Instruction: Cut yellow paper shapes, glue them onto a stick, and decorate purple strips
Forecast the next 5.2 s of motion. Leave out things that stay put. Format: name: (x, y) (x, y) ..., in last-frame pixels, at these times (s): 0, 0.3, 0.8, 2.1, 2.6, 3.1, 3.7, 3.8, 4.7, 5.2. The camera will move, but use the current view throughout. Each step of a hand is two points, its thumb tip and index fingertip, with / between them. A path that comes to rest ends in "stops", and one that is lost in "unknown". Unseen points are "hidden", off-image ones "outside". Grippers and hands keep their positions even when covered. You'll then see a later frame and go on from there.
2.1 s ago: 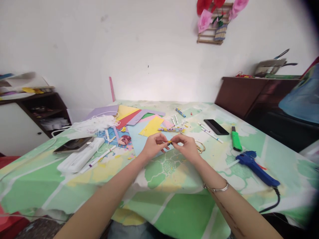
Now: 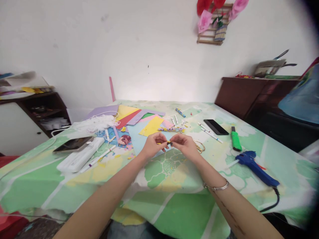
gold-handled scissors: (198, 145) (198, 145) (198, 145) (198, 145) (198, 145) (198, 145) (198, 145) (198, 145) (188, 139) (189, 142)
left hand: (171, 143)/(166, 142) (171, 144)/(166, 142) (169, 145)/(166, 142) (164, 144)/(166, 140) (164, 145)/(166, 140) (165, 145)/(165, 138) (166, 149)/(166, 140) (166, 146)/(166, 140) (166, 140)/(166, 137) (166, 137)/(164, 137)

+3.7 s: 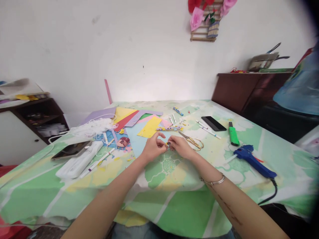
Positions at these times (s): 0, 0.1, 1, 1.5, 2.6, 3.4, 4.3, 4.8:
gold-handled scissors: (191, 141) (191, 141) (187, 137) (188, 140) (175, 145) (171, 143) stops
small yellow paper piece: (166, 145) (166, 144) (162, 139) stops
left hand: (165, 148)/(165, 139) (165, 146)/(165, 140) (165, 139)/(164, 136) stops
right hand: (170, 142)/(169, 146) (170, 143)/(169, 147) (190, 139)/(187, 136) (190, 145)/(191, 139) (168, 147)/(176, 148) (164, 149)/(174, 147) stops

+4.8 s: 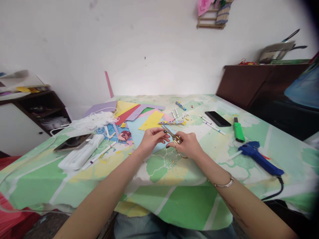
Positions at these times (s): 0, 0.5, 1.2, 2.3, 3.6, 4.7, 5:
gold-handled scissors: (174, 137) (174, 137) (174, 137) (174, 137) (179, 135) (179, 133) (177, 136)
small yellow paper piece: (166, 133) (165, 133) (165, 133) (165, 133) (166, 137) (174, 147) (174, 147)
left hand: (168, 132)/(167, 132) (167, 132)/(167, 131) (166, 132)/(166, 132) (166, 132)/(166, 132) (168, 137)/(167, 136) (168, 138)/(168, 136) (170, 147)/(171, 143)
right hand: (167, 142)/(176, 142) (167, 142)/(176, 141) (167, 143)/(176, 142) (167, 144)/(176, 142) (175, 138)/(181, 140) (179, 139)/(177, 136) (178, 144)/(176, 139)

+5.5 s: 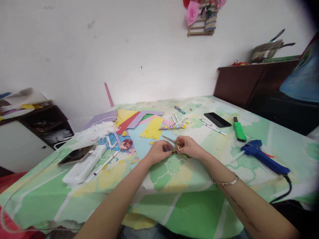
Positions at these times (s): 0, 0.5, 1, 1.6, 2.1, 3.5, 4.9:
small yellow paper piece: (174, 152) (174, 148) (174, 147) (174, 147) (174, 147) (174, 147) (173, 143)
left hand: (171, 153)/(173, 150) (172, 149)/(174, 150) (172, 149)/(172, 150) (172, 149)/(172, 150) (172, 149)/(172, 150) (173, 148)/(172, 149) (171, 144)/(172, 146)
right hand: (177, 152)/(178, 146) (175, 148)/(178, 142) (175, 149)/(178, 142) (175, 149)/(178, 143) (176, 148)/(177, 142) (176, 148)/(178, 142) (173, 143)/(176, 139)

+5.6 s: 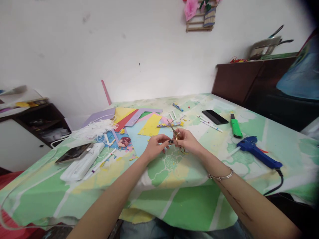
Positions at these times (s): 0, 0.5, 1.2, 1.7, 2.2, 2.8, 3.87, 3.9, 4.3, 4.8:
small yellow paper piece: (170, 141) (168, 139) (164, 136) (164, 136) (164, 136) (164, 137) (165, 139) stops
left hand: (172, 141)/(171, 142) (171, 140)/(167, 141) (166, 136)/(165, 135) (166, 136)/(166, 135) (166, 136)/(166, 134) stops
right hand: (172, 143)/(175, 138) (172, 138)/(174, 136) (166, 147)/(174, 143) stops

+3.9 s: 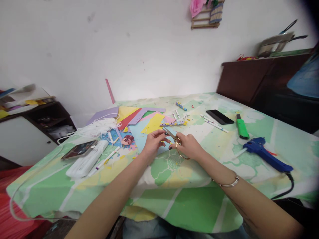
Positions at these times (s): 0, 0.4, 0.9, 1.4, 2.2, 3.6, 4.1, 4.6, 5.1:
left hand: (169, 134)/(168, 133) (169, 134)/(167, 133) (168, 134)/(167, 133) (168, 135)/(167, 133) (169, 135)/(167, 134) (173, 142)/(171, 140) (174, 143)/(173, 138) (175, 140)/(172, 139) (170, 133)/(169, 136)
right hand: (170, 146)/(176, 142) (169, 147)/(175, 142) (169, 147)/(176, 143) (170, 146)/(178, 144) (172, 139)/(180, 141) (176, 139)/(176, 140) (175, 141)/(174, 142) stops

